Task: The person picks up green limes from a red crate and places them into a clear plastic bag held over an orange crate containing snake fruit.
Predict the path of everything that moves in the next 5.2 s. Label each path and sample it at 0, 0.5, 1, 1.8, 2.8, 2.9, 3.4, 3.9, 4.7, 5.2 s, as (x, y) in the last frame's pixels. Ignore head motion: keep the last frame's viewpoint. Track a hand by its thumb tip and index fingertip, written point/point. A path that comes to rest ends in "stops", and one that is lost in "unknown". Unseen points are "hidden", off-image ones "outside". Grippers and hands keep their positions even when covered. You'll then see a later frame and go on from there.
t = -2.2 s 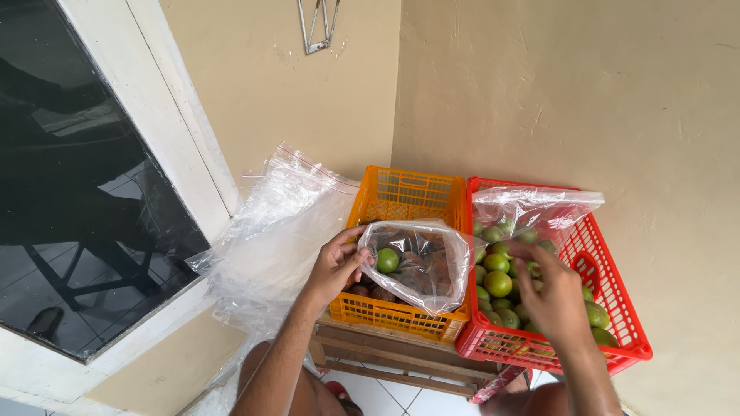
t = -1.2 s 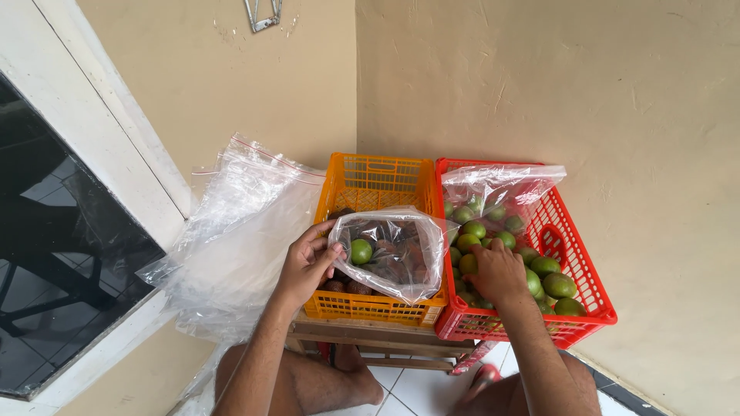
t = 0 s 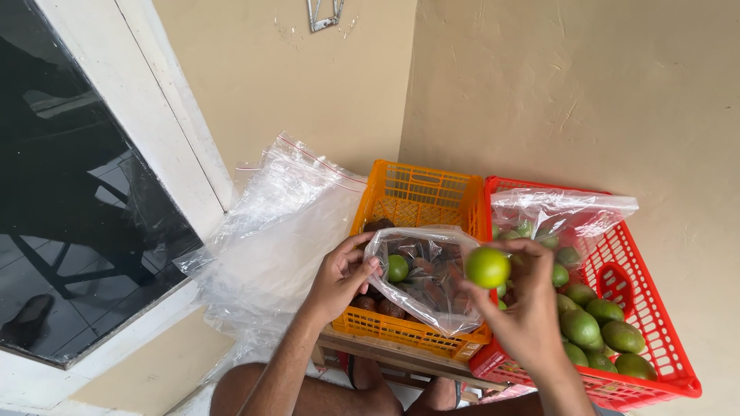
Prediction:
yellow-green lime: (488, 267) (411, 251) (415, 254) stops
green lime: (580, 328) (580, 328) (580, 328) (580, 328) (580, 328) (580, 328) (580, 328) (586, 319) (596, 303) (573, 297)
right hand: (463, 287)/(508, 248) (422, 264)/(415, 236) (423, 261)/(418, 239) (427, 265)/(422, 241) (422, 267)/(420, 235) (422, 265)/(419, 237) (468, 277)/(451, 256) (555, 305)/(570, 295) (572, 308)/(591, 287) (561, 314)/(581, 278)

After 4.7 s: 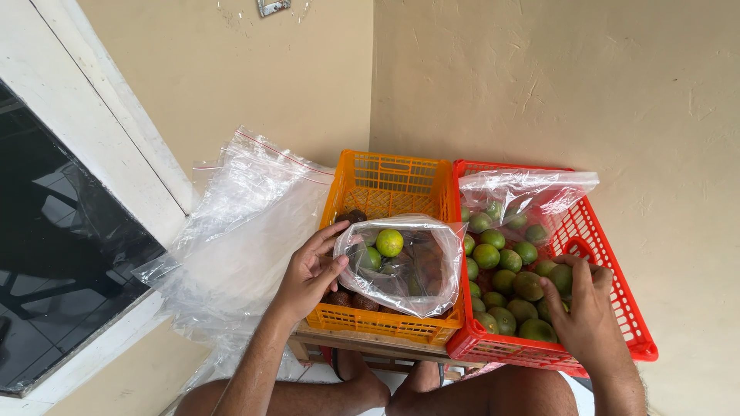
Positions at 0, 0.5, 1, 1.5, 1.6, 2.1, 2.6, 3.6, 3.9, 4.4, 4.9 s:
clear zip plastic bag: (400, 263) (401, 264) (400, 264) (398, 266) (394, 265) (389, 255) (393, 224) (394, 246) (398, 246) stops
green lime: (562, 278) (541, 275) (540, 280) (454, 266) (400, 264) (408, 245) (413, 233) (413, 248) (417, 248) (425, 244) (424, 244)
left hand: (347, 258)/(346, 224) (349, 263)/(348, 223) (349, 263)/(348, 223) (349, 263)/(348, 223) (348, 263)/(346, 223) (347, 263)/(345, 221) (356, 214)/(359, 174) (354, 237)/(348, 200) (353, 236)/(347, 199) (352, 239)/(357, 215) (349, 238)/(351, 214)
right hand: (540, 285)/(557, 263) (529, 292)/(547, 255) (527, 295)/(543, 260) (447, 287)/(464, 252) (401, 284)/(398, 247) (419, 256)/(402, 231) (419, 242)/(424, 221) (431, 244)/(420, 236) (493, 273)/(482, 271) (526, 296)/(534, 268) (516, 301)/(535, 299)

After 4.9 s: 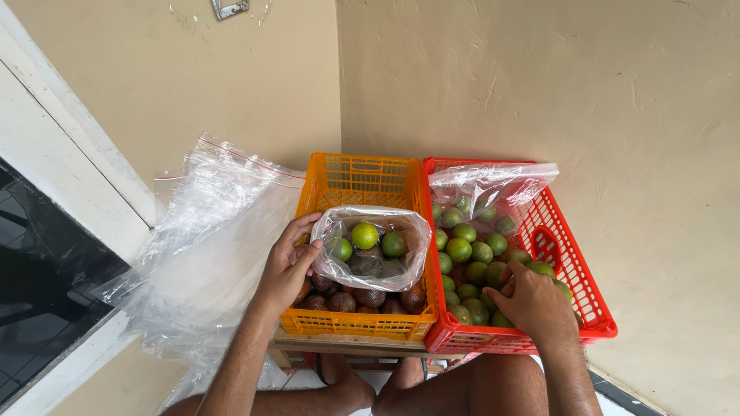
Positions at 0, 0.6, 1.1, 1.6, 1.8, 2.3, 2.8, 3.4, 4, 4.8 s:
green lime: hidden (510, 300) (507, 299) (474, 254) (397, 247) (350, 259) stops
left hand: (319, 242)/(320, 217) (322, 244)/(321, 214) (324, 245)/(324, 215) (323, 246)/(323, 217) (320, 247)/(320, 215) (315, 247)/(309, 208) (317, 246)/(303, 202) (316, 246)/(302, 203) (321, 244)/(321, 210) (318, 244)/(319, 209)
right hand: (487, 292)/(504, 288) (484, 300)/(512, 290) (510, 293)/(514, 269) (483, 247)/(468, 234) (392, 262)/(397, 224) (355, 273)/(344, 243) (354, 267)/(338, 245) (374, 266)/(368, 258) (497, 274)/(492, 271) (491, 284)/(482, 270)

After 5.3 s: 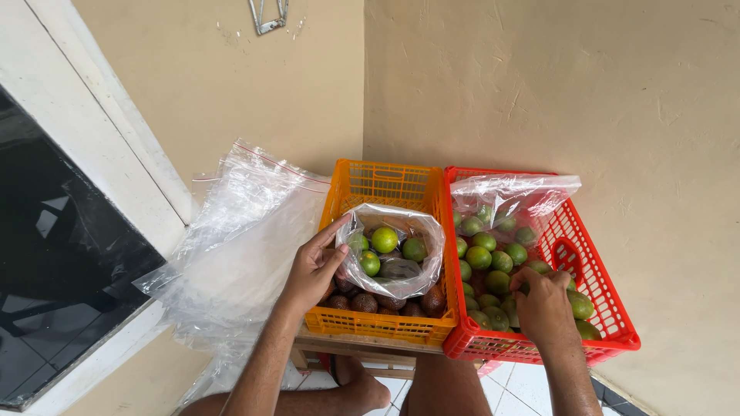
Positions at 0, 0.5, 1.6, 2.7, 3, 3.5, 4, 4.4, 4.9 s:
dull green lime: (526, 281) (515, 275) (386, 253) (385, 251) (390, 251) (396, 254) stops
left hand: (347, 247)/(348, 216) (346, 246)/(347, 213) (341, 249)/(343, 219) (342, 249)/(342, 218) (340, 247)/(341, 215) (331, 239)/(340, 214) (318, 238)/(330, 224) (324, 234)/(326, 224) (316, 243)/(318, 226)
right hand: (522, 298)/(513, 289) (504, 282)/(530, 269) (389, 269)/(384, 238) (388, 268)/(384, 239) (390, 264)/(386, 224) (427, 237)/(432, 232) (438, 235)/(440, 232) (437, 240)/(429, 233) (433, 235)/(438, 215)

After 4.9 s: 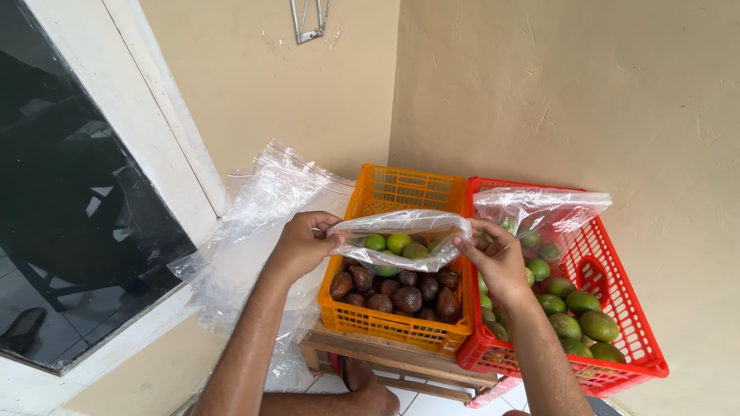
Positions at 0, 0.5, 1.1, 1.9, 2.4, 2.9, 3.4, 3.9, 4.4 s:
clear zip plastic bag: (400, 242) (412, 240) (404, 245) (409, 238) (412, 240) (415, 245) stops
dull green lime: (415, 252) (416, 252) (416, 258) (418, 257) (418, 254) (419, 255) (421, 258) (426, 263) (425, 272)
left hand: (336, 241)/(339, 225) (368, 231)/(363, 229) (329, 231)/(324, 229) (339, 227)/(331, 237) (373, 234)/(372, 231) (348, 230)/(350, 228) (330, 225)/(322, 238) (346, 238)/(339, 236) (318, 232)/(317, 239)
right hand: (451, 242)/(457, 222) (476, 233)/(465, 231) (475, 231)/(475, 218) (485, 234)/(487, 213) (477, 224)/(470, 210) (491, 232)/(483, 219) (485, 261)/(485, 252) (492, 249)/(496, 238) (508, 246)/(520, 246)

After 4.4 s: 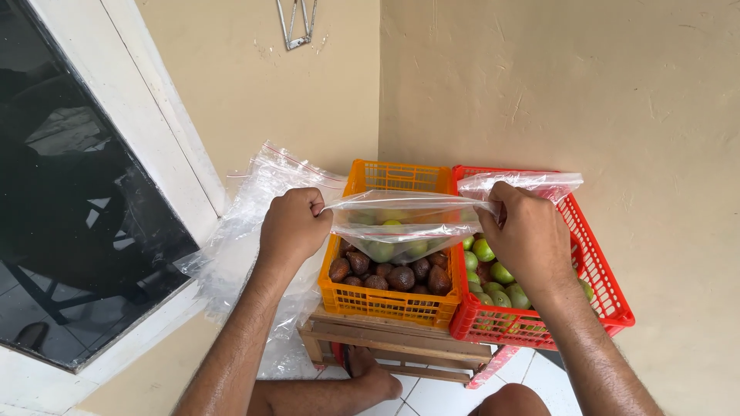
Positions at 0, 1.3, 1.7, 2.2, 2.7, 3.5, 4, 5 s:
left hand: (318, 216)/(316, 222) (337, 221)/(340, 216) (305, 191)/(296, 186) (306, 204)/(297, 211) (310, 201)/(312, 200) (308, 211)/(315, 202) (300, 221)/(319, 209) (314, 216)/(307, 226)
right hand: (485, 217)/(496, 217) (479, 229)/(481, 219) (492, 224)/(494, 222) (509, 220)/(530, 224) (489, 226)/(502, 227) (507, 226)/(506, 214) (534, 218)/(518, 206) (521, 222)/(522, 205)

